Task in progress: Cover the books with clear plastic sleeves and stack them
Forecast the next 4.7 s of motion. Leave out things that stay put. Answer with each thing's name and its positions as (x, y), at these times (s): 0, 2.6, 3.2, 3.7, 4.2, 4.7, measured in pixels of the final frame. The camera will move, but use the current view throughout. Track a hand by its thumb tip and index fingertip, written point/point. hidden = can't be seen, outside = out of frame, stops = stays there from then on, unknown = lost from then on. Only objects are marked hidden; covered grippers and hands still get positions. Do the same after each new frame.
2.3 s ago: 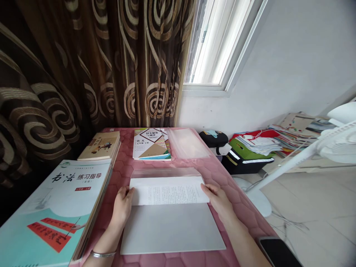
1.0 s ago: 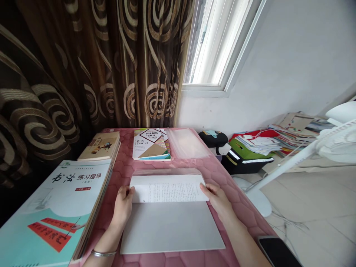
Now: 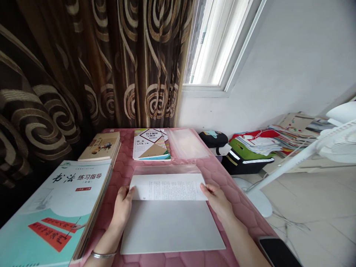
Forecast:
right hand: (200, 183)/(204, 196) (201, 184)/(203, 195) (199, 185)/(205, 195) (203, 181)/(202, 188) (198, 182)/(197, 185) (198, 183)/(199, 189)

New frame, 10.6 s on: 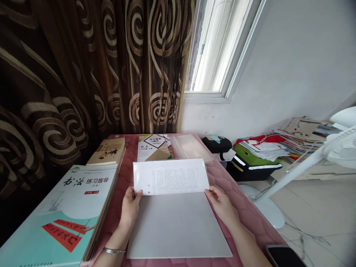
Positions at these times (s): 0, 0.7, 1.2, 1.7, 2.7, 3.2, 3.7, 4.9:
open white book with clear plastic sleeve: (174, 200) (173, 199) (174, 199) (175, 200) (173, 212) (174, 211) (172, 212) (170, 212)
left hand: (143, 189)/(140, 191) (144, 188)/(141, 189) (142, 188)/(138, 193) (143, 196)/(140, 190) outside (170, 206)/(167, 190) (160, 200)/(158, 186) (167, 182)/(165, 172)
right hand: (205, 189)/(205, 192) (206, 186)/(209, 195) (205, 188)/(206, 193) (203, 187)/(203, 193) (197, 186)/(200, 192) (197, 183)/(199, 188) (171, 211)/(170, 194) (173, 188)/(171, 179)

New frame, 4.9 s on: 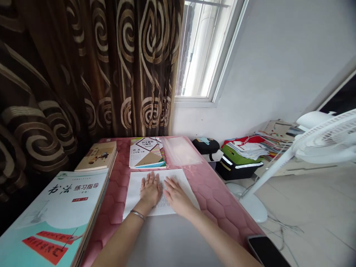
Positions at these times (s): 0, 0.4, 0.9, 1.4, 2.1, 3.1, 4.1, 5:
left hand: (158, 185)/(157, 175) (151, 181)/(149, 172) (153, 183)/(151, 174) (159, 183)/(155, 173) (160, 184)/(158, 174) (140, 202)/(137, 190) (144, 204)/(139, 192) (142, 205)/(140, 193)
right hand: (164, 191)/(163, 182) (166, 178)/(169, 171) (176, 178)/(179, 171) (161, 179)/(164, 173) (166, 178)/(167, 172) (173, 179)/(175, 171) (134, 171)/(142, 160) (130, 172)/(141, 160)

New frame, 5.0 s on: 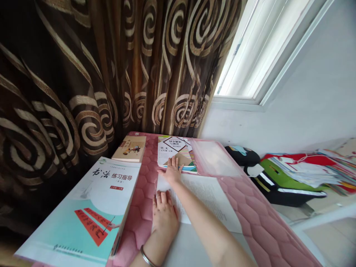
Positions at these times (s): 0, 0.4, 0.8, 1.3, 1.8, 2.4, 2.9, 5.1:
open white book with clear plastic sleeve: (195, 226) (196, 227) (197, 226) (196, 226) (196, 225) (194, 222) (190, 219) (190, 221)
left hand: (172, 205)/(169, 192) (172, 204)/(168, 192) (172, 206)/(169, 195) (172, 204)/(169, 193) (172, 204)/(168, 194) (169, 202)/(167, 191) (228, 212)/(221, 196) (228, 211)/(220, 195)
right hand: (159, 168)/(170, 158) (158, 186)/(167, 166) (159, 168)/(171, 156) (159, 187)/(167, 169) (159, 169)/(166, 159) (221, 202)/(215, 192) (223, 195)/(226, 192) (219, 189)/(227, 183)

